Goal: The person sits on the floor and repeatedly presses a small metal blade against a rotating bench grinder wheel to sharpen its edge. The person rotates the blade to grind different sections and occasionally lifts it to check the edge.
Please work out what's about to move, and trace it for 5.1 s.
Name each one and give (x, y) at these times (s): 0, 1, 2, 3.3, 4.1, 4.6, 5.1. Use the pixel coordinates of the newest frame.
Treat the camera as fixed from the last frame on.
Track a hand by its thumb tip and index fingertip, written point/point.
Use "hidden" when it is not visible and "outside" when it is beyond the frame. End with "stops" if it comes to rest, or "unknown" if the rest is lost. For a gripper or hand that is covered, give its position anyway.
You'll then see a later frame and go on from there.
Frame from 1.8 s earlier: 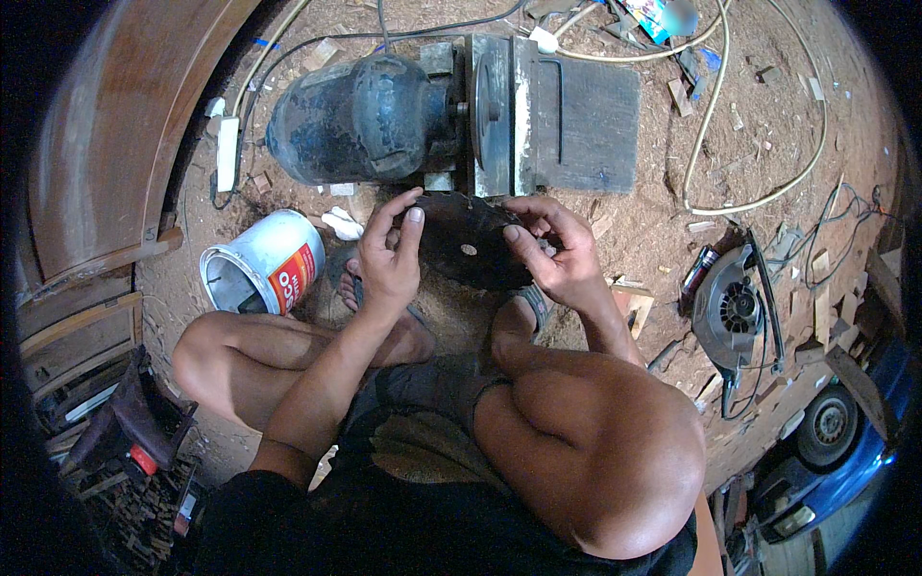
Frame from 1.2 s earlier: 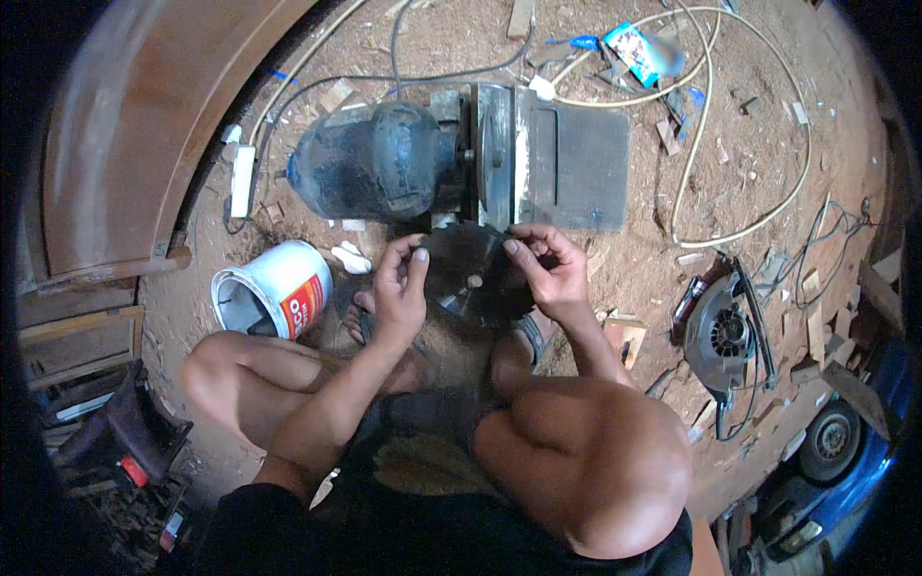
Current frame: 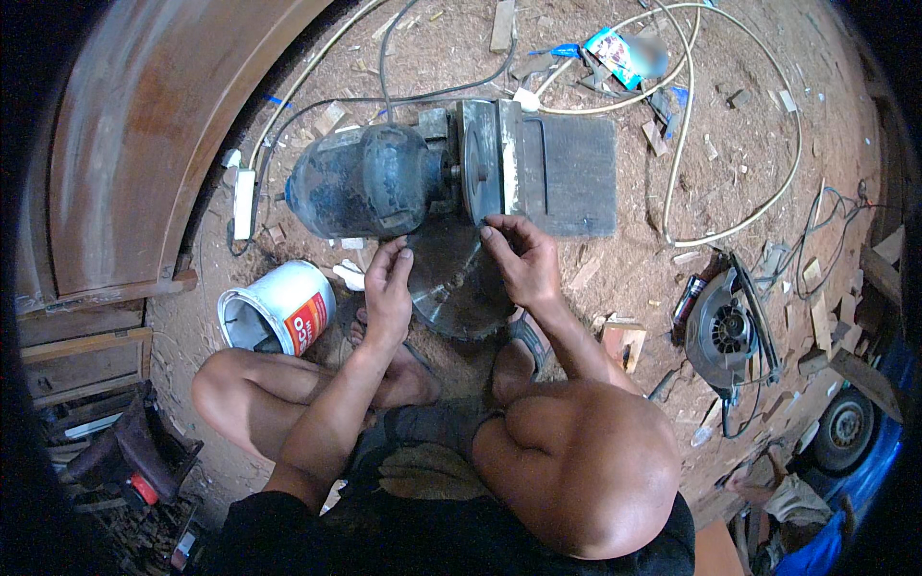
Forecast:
circular saw blade: (455, 279) (457, 284) (468, 296) (466, 289) (459, 279) stops
left hand: (407, 253)/(408, 241) (405, 255)/(409, 242) (428, 296)/(429, 279) (408, 276)/(411, 266) (405, 259)/(406, 247) (404, 253)/(406, 244) (403, 250)/(406, 242)
right hand: (488, 234)/(490, 224) (486, 235)/(489, 225) (527, 263)/(528, 240) (515, 292)/(524, 279) (490, 241)/(491, 231) (489, 233)/(490, 226) (487, 233)/(488, 226)

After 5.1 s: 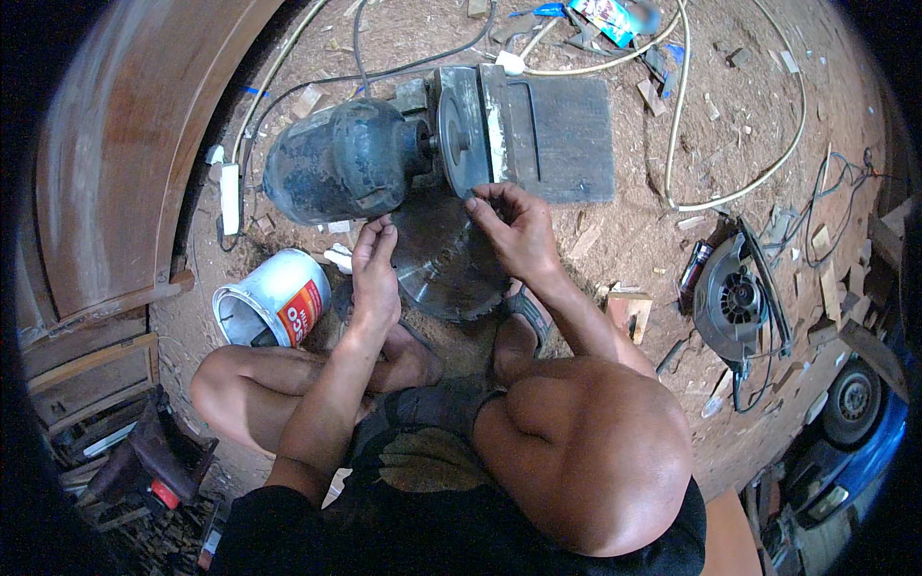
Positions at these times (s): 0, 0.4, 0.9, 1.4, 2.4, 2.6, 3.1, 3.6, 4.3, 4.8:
left hand: (390, 229)/(393, 220) (389, 229)/(393, 220) (393, 248)/(398, 236) (392, 233)/(395, 221) (394, 221)/(401, 214) (395, 221)/(400, 213) (396, 228)/(402, 221) (381, 247)/(390, 239) (385, 242)/(393, 231) (385, 241)/(394, 232)
right hand: (475, 205)/(477, 197) (475, 206)/(477, 198) (491, 238)/(492, 233) (485, 214)/(488, 215) (482, 203)/(484, 208) (481, 202)/(484, 206) (486, 216)/(491, 213) (504, 238)/(505, 230) (501, 253)/(508, 241) (503, 253)/(507, 243)

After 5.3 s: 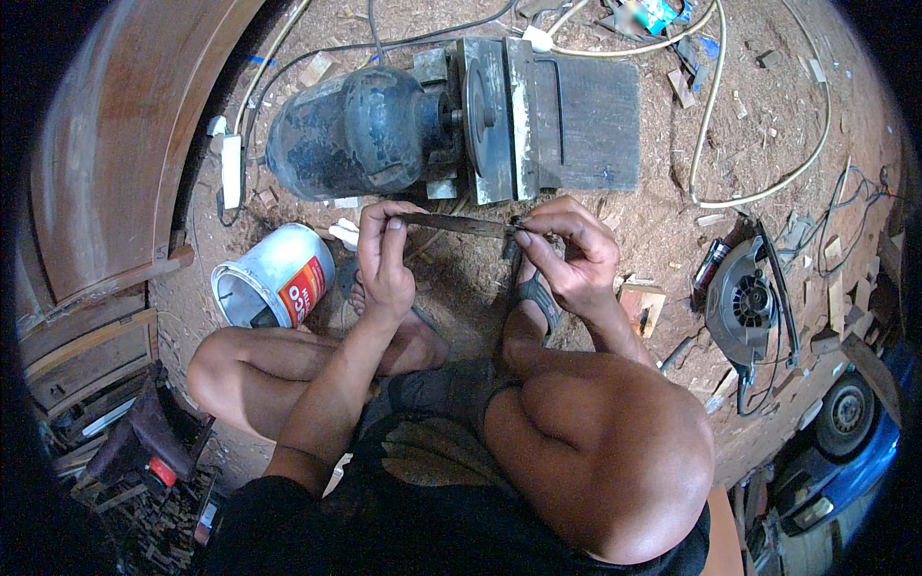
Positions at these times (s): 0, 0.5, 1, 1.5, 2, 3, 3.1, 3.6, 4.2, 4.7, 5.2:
circular saw blade: (460, 225) (458, 227) (463, 236) (467, 239) (472, 236) stops
left hand: (395, 221)/(404, 210) (397, 222)/(403, 212) (411, 221)/(408, 217) (415, 213)/(410, 209) (418, 208)/(417, 208) (422, 209)/(421, 213) stops
right hand: (522, 239)/(530, 227) (519, 229)/(524, 219) (505, 198)/(503, 191) (496, 184)/(496, 179) (498, 177)/(497, 173) stops

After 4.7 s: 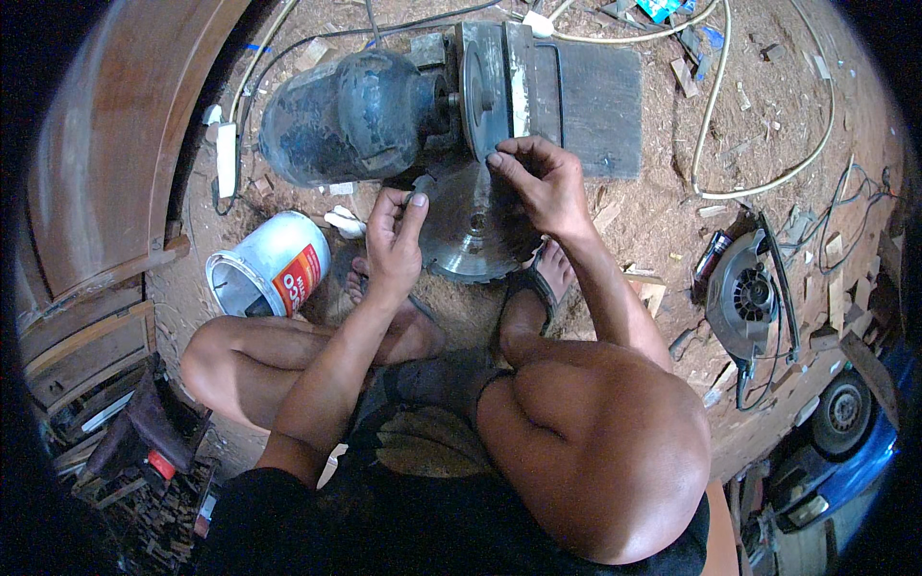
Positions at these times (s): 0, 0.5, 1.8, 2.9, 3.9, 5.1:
circular saw blade: (477, 222) (479, 222) (483, 241) (479, 225) (479, 225) (464, 220)
left hand: (421, 197)/(420, 205) (420, 197)/(420, 204) (442, 252)/(431, 245) (417, 198)/(418, 202) (424, 209)/(425, 205) (409, 189)/(416, 189)
right hand: (499, 161)/(500, 154) (498, 159)/(500, 153) (532, 195)/(533, 180) (504, 162)/(506, 157) (521, 205)/(524, 198) (496, 170)/(499, 164)

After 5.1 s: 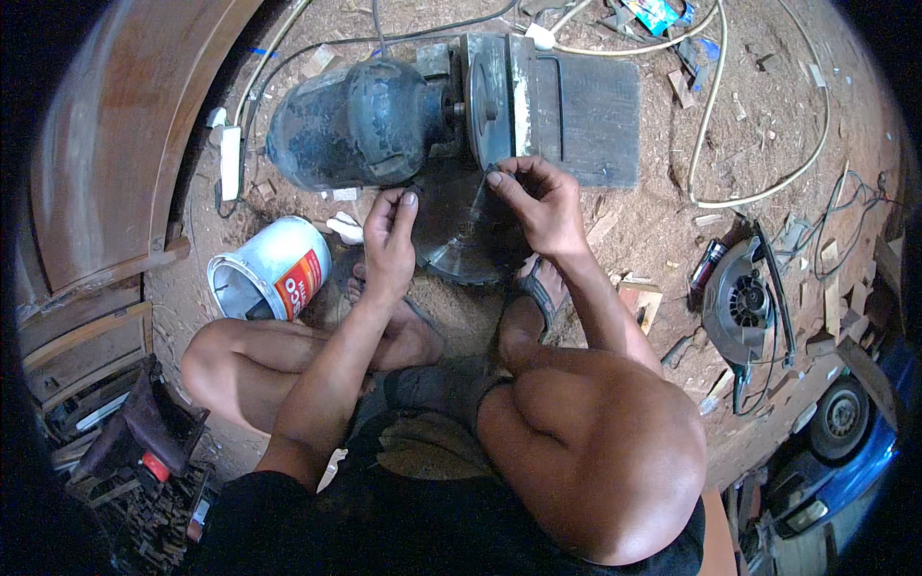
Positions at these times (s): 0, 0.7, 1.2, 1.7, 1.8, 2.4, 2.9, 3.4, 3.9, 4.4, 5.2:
circular saw blade: (464, 228) (462, 228) (462, 227) (462, 229) (462, 229) (482, 238) (482, 241) (464, 230) (462, 229) (461, 231) (475, 234)
left hand: (411, 197)/(416, 197) (413, 191)/(418, 183) (410, 192)/(416, 185) (407, 193)/(416, 183) (407, 192)/(416, 183) (447, 262)/(438, 248) (443, 271)/(431, 258) (408, 208)/(411, 210) (405, 195)/(412, 192) (406, 194)/(414, 189) (414, 216)/(418, 207)
right hand: (496, 179)/(498, 173) (493, 176)/(498, 172) (493, 177)/(498, 172) (492, 176)/(496, 170) (491, 178)/(496, 170) (527, 223)/(527, 206) (527, 221)/(529, 206) (502, 197)/(504, 192) (498, 180)/(499, 178) (496, 177)/(499, 175) (529, 214)/(530, 205)

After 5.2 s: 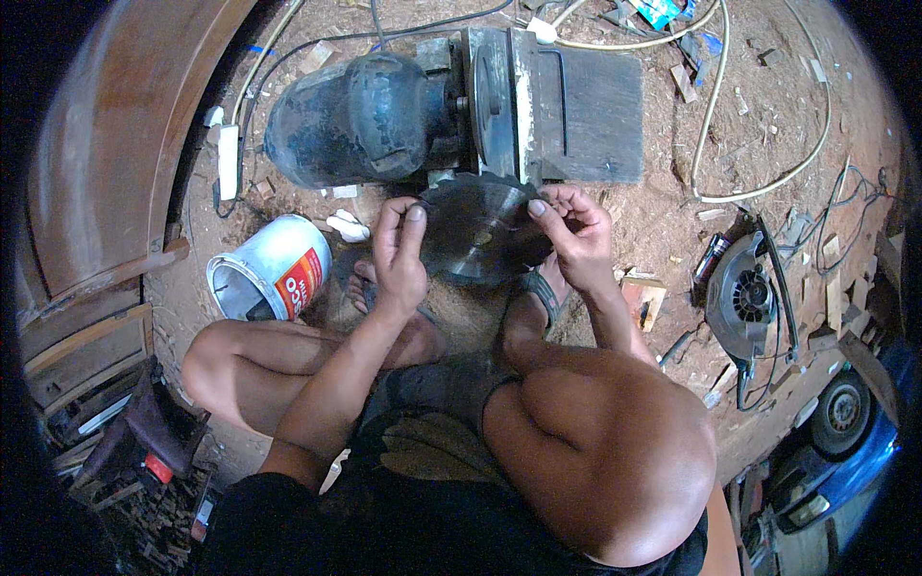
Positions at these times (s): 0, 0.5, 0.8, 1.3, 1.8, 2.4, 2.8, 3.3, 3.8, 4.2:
left hand: (418, 213)/(421, 203) (428, 207)/(425, 195) (435, 214)/(429, 206) (436, 226)/(429, 222) (430, 212)/(427, 211) (428, 204)/(427, 202) stops
right hand: (535, 210)/(536, 201) (536, 224)/(541, 216) (541, 204)/(541, 200) (535, 184)/(532, 182) (510, 173)/(512, 166) (509, 167)/(512, 165) stops

